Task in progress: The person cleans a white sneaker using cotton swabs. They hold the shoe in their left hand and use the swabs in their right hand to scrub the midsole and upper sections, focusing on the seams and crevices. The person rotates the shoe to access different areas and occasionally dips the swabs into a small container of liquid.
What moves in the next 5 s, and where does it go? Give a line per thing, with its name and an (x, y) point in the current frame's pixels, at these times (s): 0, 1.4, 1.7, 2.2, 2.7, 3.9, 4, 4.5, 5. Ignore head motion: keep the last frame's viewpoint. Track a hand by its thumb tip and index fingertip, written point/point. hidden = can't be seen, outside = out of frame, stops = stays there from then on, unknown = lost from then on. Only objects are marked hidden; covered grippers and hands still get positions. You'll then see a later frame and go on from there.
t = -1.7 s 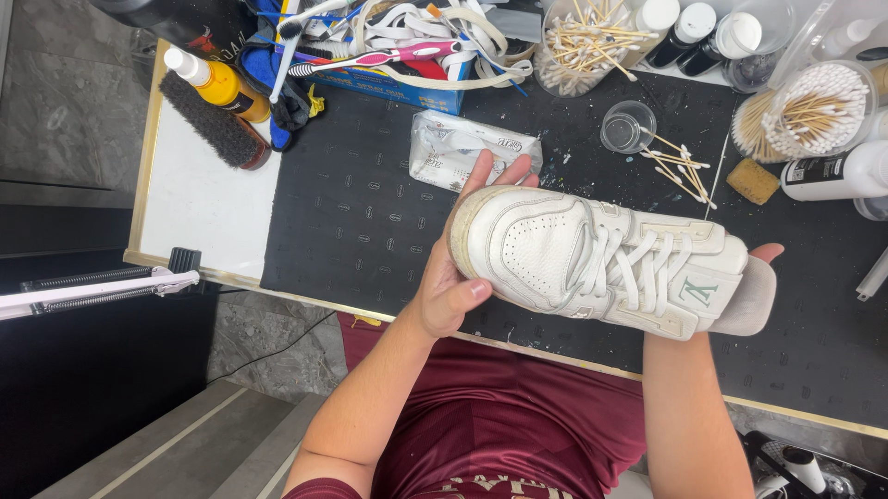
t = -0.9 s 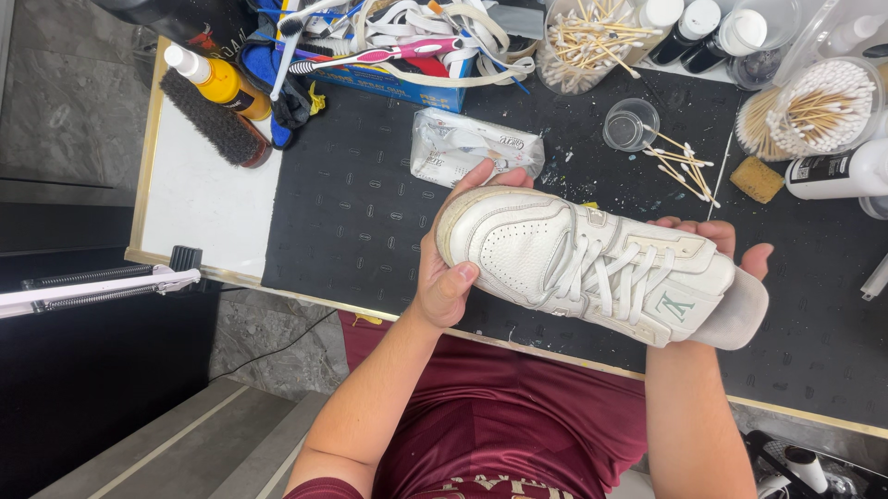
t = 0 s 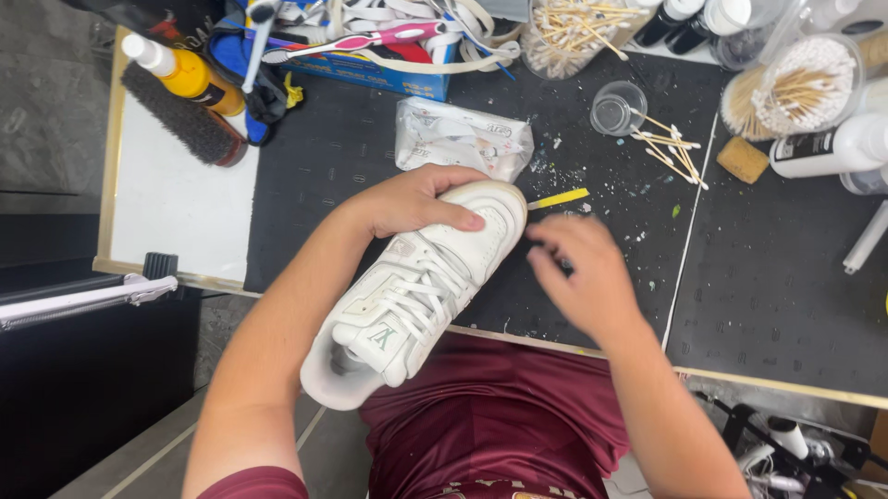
white sneaker: (416, 288) (435, 237) (440, 234) (475, 218) (484, 212) (475, 185) (473, 185) (477, 195) (489, 187)
wooden cotton swab: hidden (666, 162) (659, 168) (672, 173) (685, 173) (639, 96) (638, 97) (618, 187) (617, 178)
left hand: (480, 225)/(501, 193) (435, 292)/(383, 245) (442, 291)/(397, 235) (469, 268)/(445, 214) (449, 282)/(452, 196) (443, 216)/(439, 160) (442, 214)/(437, 161) (460, 170)/(440, 152) (518, 220)/(537, 167)
right hand: (535, 259)/(532, 234) (664, 173)/(671, 166) (670, 178)/(674, 179) (672, 186)/(684, 181) (681, 189)/(675, 187) (644, 110)/(648, 107) (644, 109)/(647, 107) (615, 189)/(629, 179) (614, 179)/(631, 173)

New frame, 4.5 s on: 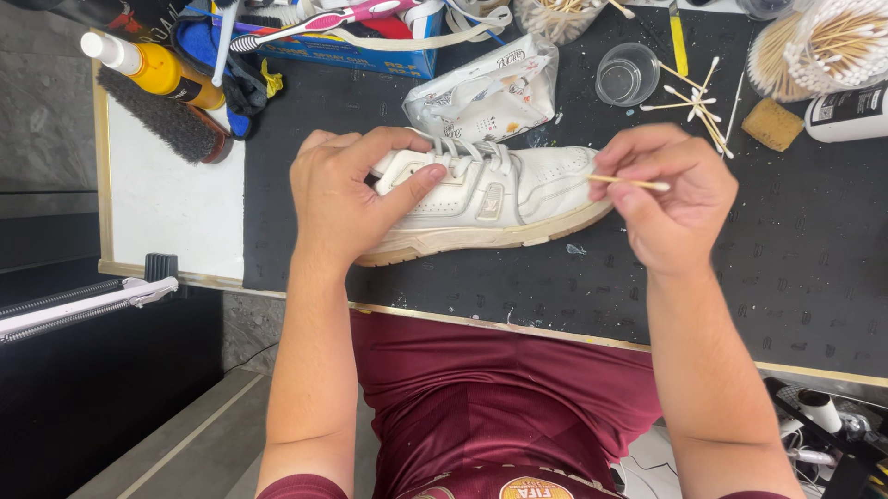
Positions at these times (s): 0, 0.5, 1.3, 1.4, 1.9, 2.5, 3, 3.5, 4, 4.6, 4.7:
wooden cotton swab: (624, 182) (624, 170) (638, 81) (637, 83) (601, 204) (557, 214) (549, 218) (548, 224) (545, 216) (545, 219) (545, 225)
left hand: (443, 172)/(421, 152) (509, 226)/(527, 168) (515, 260)/(545, 217) (513, 261)/(540, 217) (507, 243)/(533, 194) (500, 250)/(524, 187) (508, 248)/(532, 191) stops
right hand: (621, 183)/(637, 172) (621, 171)/(640, 164) (640, 85)/(641, 84) (637, 84)/(637, 81) (574, 214)/(576, 200) (545, 223)/(550, 208) (540, 224)/(548, 215) (542, 230)/(551, 222) stops

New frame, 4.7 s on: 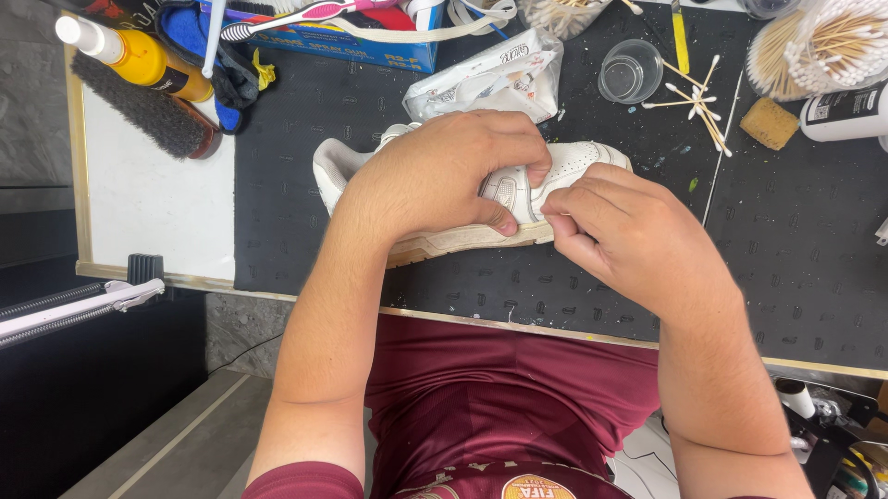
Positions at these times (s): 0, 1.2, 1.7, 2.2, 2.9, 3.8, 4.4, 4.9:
white sneaker: (469, 197) (473, 190) (500, 231) (500, 231) (500, 231) (513, 245) (459, 211) (459, 197)
wooden cotton swab: (552, 211) (557, 204) (641, 192) (676, 148) (652, 136) (624, 162) (661, 155) (648, 150)
left hand: (512, 237)/(535, 180) (514, 231)/(535, 175) (623, 453)/(632, 444) outside outside (488, 371)/(421, 258) (342, 237)/(342, 178) (328, 214)/(307, 137)
right hand: (550, 219)/(555, 206) (557, 210)/(561, 200) (624, 172)/(634, 166) (675, 157)/(673, 159) (655, 132)/(655, 143) (633, 159)/(624, 166) (681, 150)/(657, 166) (659, 149)/(654, 152)

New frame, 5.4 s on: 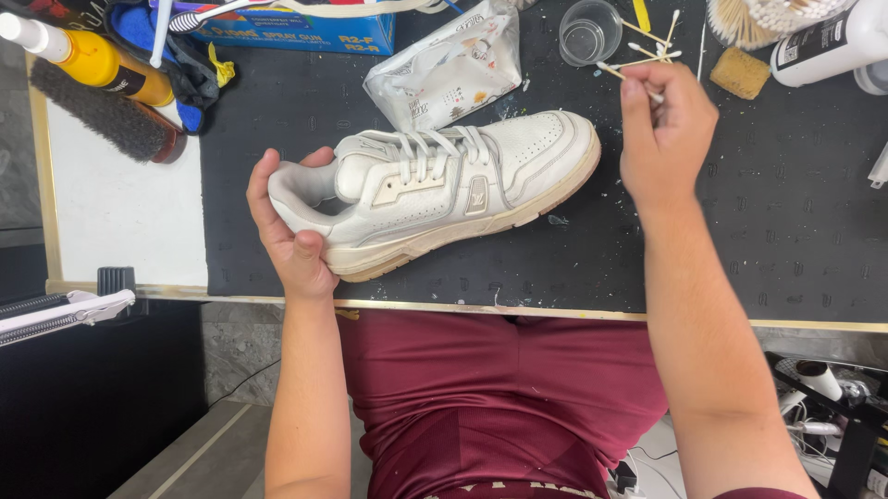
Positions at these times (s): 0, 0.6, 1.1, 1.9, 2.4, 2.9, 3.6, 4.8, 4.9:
white sneaker: (433, 190) (430, 187) (426, 185) (426, 184) (427, 183) (425, 182) (418, 164) stops
wooden cotton swab: (629, 80) (618, 29) (568, 177) (547, 173) (546, 175) (546, 173) (548, 139) (540, 141) (532, 157)
left hand: (309, 242)/(275, 156) (306, 244)/(274, 153) (293, 229)/(266, 145) (290, 224)/(266, 142) (293, 226)/(266, 143) (293, 223)/(265, 142) (281, 194)/(264, 118) stops
right hand: (627, 79)/(627, 76) (622, 29)/(622, 32) (564, 165)/(565, 164) (545, 169)/(548, 168) (548, 167)/(550, 168) (545, 168)/(549, 168) (550, 136)/(552, 126) (536, 143)/(540, 136) (535, 144)/(539, 138)

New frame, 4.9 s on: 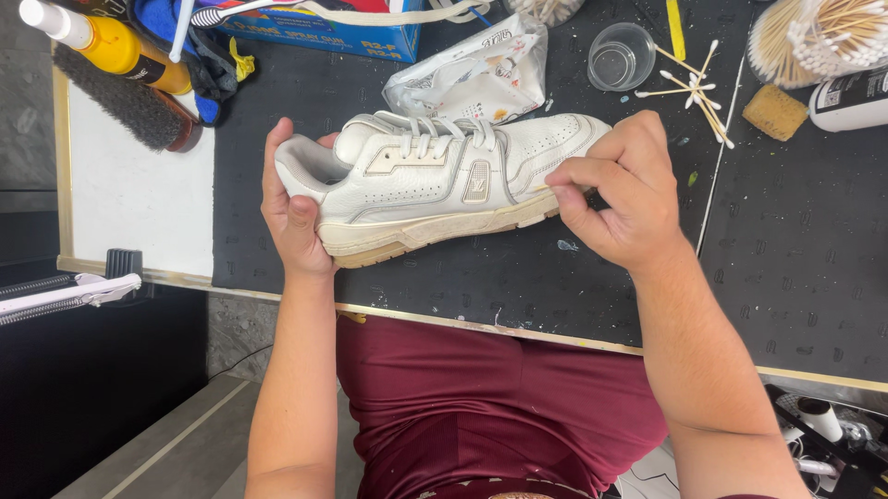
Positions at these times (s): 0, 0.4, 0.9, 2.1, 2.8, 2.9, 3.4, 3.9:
wooden cotton swab: (555, 187) (569, 166) (568, 174) (566, 181) (567, 175) (558, 186) (550, 198) (556, 188)

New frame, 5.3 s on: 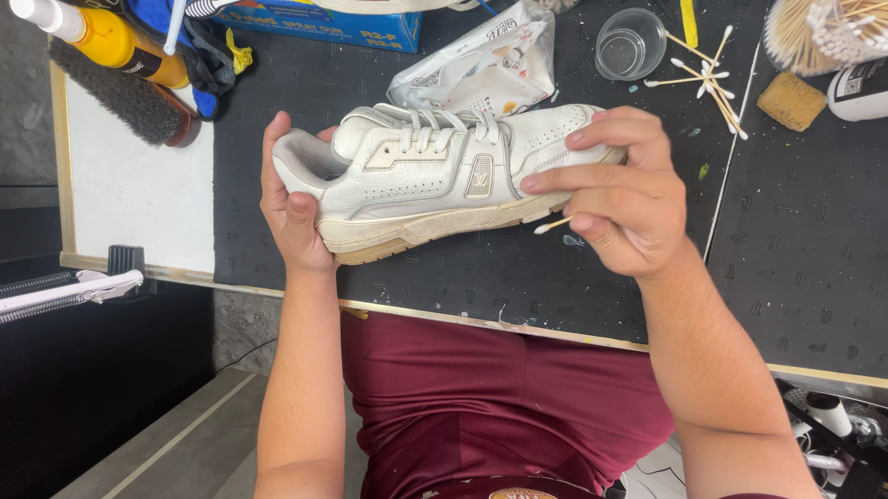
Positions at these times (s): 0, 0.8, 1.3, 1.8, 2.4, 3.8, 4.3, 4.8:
white sneaker: (441, 177) (447, 176) (446, 170) (450, 179) (498, 211) (476, 224) (473, 240) (461, 236)
wooden cotton swab: (562, 222) (649, 118) (674, 112) (661, 94) (681, 85) (672, 127) (651, 123) (665, 101)
left hand: (299, 202)/(288, 116) (303, 199)/(291, 112) (290, 181)/(287, 105) (299, 192)/(295, 140) (295, 264)/(352, 246) (360, 264)/(351, 206) (415, 222)/(438, 182) (520, 162)/(598, 93)
right hand: (572, 215)/(578, 210) (661, 110)/(650, 124) (700, 116)/(661, 127) (680, 102)/(652, 119) (705, 88)/(666, 116) (624, 138)/(659, 134) (665, 123)/(647, 128) (679, 105)/(673, 109)

